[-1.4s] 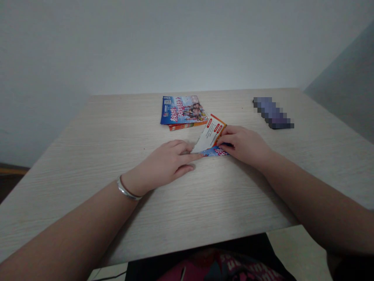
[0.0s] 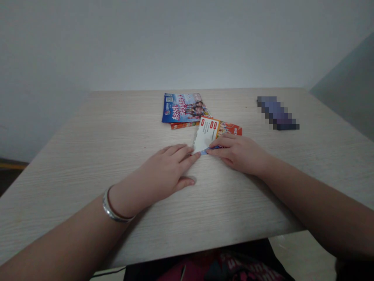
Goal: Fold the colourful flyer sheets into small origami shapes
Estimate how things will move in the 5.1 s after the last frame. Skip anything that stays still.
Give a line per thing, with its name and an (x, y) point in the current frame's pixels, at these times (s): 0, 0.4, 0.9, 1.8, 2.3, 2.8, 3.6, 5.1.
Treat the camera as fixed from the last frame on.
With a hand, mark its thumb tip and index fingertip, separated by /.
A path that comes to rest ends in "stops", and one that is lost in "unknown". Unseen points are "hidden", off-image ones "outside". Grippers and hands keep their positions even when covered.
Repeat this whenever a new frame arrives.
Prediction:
left hand: (195, 181)/(199, 155) (197, 180)/(198, 158) (197, 179)/(198, 156) (195, 182)/(195, 157) (195, 181)/(197, 158) (194, 180)/(195, 158) (195, 178)/(200, 157) (193, 177)/(190, 162)
right hand: (217, 154)/(206, 153) (213, 145)/(211, 138) (210, 145)/(215, 146) stops

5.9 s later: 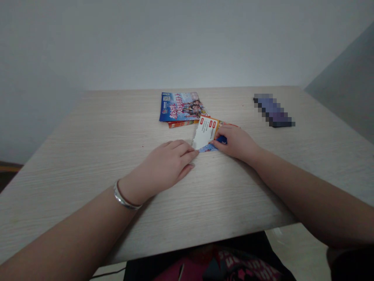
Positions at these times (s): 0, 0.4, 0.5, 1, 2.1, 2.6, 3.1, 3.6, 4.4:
partly folded colourful flyer: (213, 134) (212, 134) (212, 134) (213, 133) (215, 133) (217, 130) (210, 126) (209, 127) (207, 128)
left hand: (194, 166)/(197, 155) (193, 166)/(195, 156) (193, 165)/(195, 157) (188, 164)/(185, 162) (203, 169)/(205, 153) (204, 168)/(207, 151) (202, 163)/(202, 150) (198, 162)/(200, 153) (197, 163)/(201, 148)
right hand: (211, 142)/(215, 143) (211, 142)/(214, 142) (210, 141)/(215, 142) (211, 142)/(215, 142) (217, 138)/(218, 135) (219, 148)/(207, 149) (219, 149)/(202, 145) (219, 148)/(204, 146) (220, 148)/(208, 146)

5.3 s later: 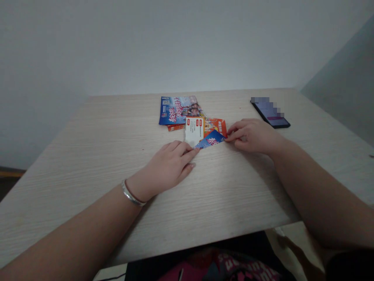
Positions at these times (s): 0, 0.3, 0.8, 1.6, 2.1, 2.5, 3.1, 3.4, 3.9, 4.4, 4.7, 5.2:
partly folded colourful flyer: (205, 132) (205, 133) (206, 131) (209, 132) (210, 133) (209, 134) (209, 134) (204, 135) (202, 137) (207, 143) (212, 142) (215, 141)
left hand: (194, 165)/(199, 151) (195, 165)/(200, 152) (194, 161)/(196, 153) (196, 159)/(195, 152) (201, 152)/(195, 153) (203, 150)/(196, 153) (193, 149)/(186, 153) (188, 146)/(182, 151) (195, 150)/(192, 152) (191, 157)/(189, 160) (187, 157)/(184, 160) (180, 147)/(181, 149)
right hand: (234, 141)/(225, 142) (232, 134)/(225, 136) (213, 150)/(201, 149) (208, 151)/(204, 150) (210, 145)/(209, 146) (208, 148)/(207, 150) (232, 135)/(229, 135) (235, 129)/(231, 127) (209, 147)/(204, 148) (213, 153)/(210, 154) (224, 146)/(223, 148) (230, 142)/(227, 144)

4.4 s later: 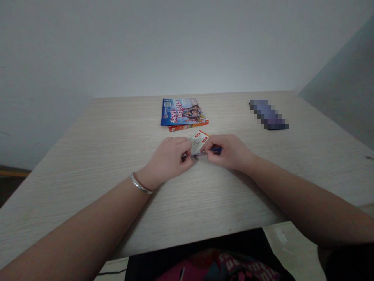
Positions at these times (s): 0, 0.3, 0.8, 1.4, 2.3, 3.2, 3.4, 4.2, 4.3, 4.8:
partly folded colourful flyer: (203, 144) (208, 143) (210, 143) (204, 147) (194, 152) (191, 151) (192, 151) (188, 147) stops
left hand: (189, 157)/(187, 160) (185, 157)/(182, 159) (179, 148)/(180, 149) (194, 164)/(199, 161) (196, 168)/(197, 149) (197, 166)/(192, 141) (197, 182)/(195, 150) (185, 153)/(188, 150) (185, 153)/(187, 152) (187, 160)/(193, 155)
right hand: (208, 153)/(206, 155) (218, 148)/(218, 149) (224, 144)/(222, 145) (219, 144)/(214, 144) (214, 154)/(206, 140) (216, 150)/(208, 145) (216, 149)/(210, 145) (207, 152)/(201, 150) (205, 154)/(199, 154) (205, 154)/(200, 153)

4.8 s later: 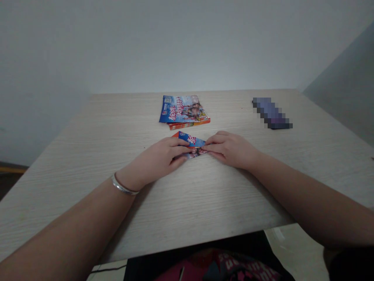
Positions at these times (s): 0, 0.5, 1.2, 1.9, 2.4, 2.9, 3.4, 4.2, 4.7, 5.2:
partly folded colourful flyer: (188, 144) (186, 143) (183, 139) (182, 138) (179, 137) (179, 136) (177, 136) stops
left hand: (188, 158)/(194, 153) (188, 158)/(192, 153) (186, 155)/(193, 145) (195, 163)/(192, 143) (196, 167)/(196, 144) (197, 166)/(198, 146) stops
right hand: (207, 153)/(201, 151) (206, 152)/(202, 151) (209, 148)/(199, 148) (212, 147)/(204, 147) (211, 148)/(207, 148) (213, 147)/(209, 148) (211, 143)/(205, 144) (214, 144)/(209, 146) (219, 143)/(216, 145) (215, 146)/(208, 146)

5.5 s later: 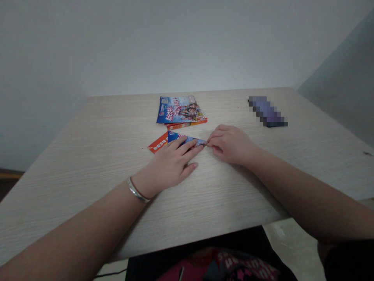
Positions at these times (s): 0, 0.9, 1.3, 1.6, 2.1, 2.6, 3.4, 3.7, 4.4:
partly folded colourful flyer: (176, 139) (179, 139) (184, 138) (187, 137) (188, 137) (189, 138) (193, 137) (192, 139) (190, 137)
left hand: (198, 166)/(203, 147) (199, 164)/(202, 147) (198, 164)/(204, 148) (201, 163)/(206, 145) (201, 160)/(206, 144) (196, 163)/(202, 147) (185, 162)/(189, 156) (187, 151)/(182, 153) (195, 151)/(192, 148)
right hand: (212, 147)/(209, 148) (210, 150)/(208, 150) (215, 148)/(213, 149) (218, 141)/(217, 143) (219, 142)/(220, 145) (220, 142)/(220, 145) (226, 140)/(224, 143) (222, 142)/(222, 145) (209, 148)/(206, 148)

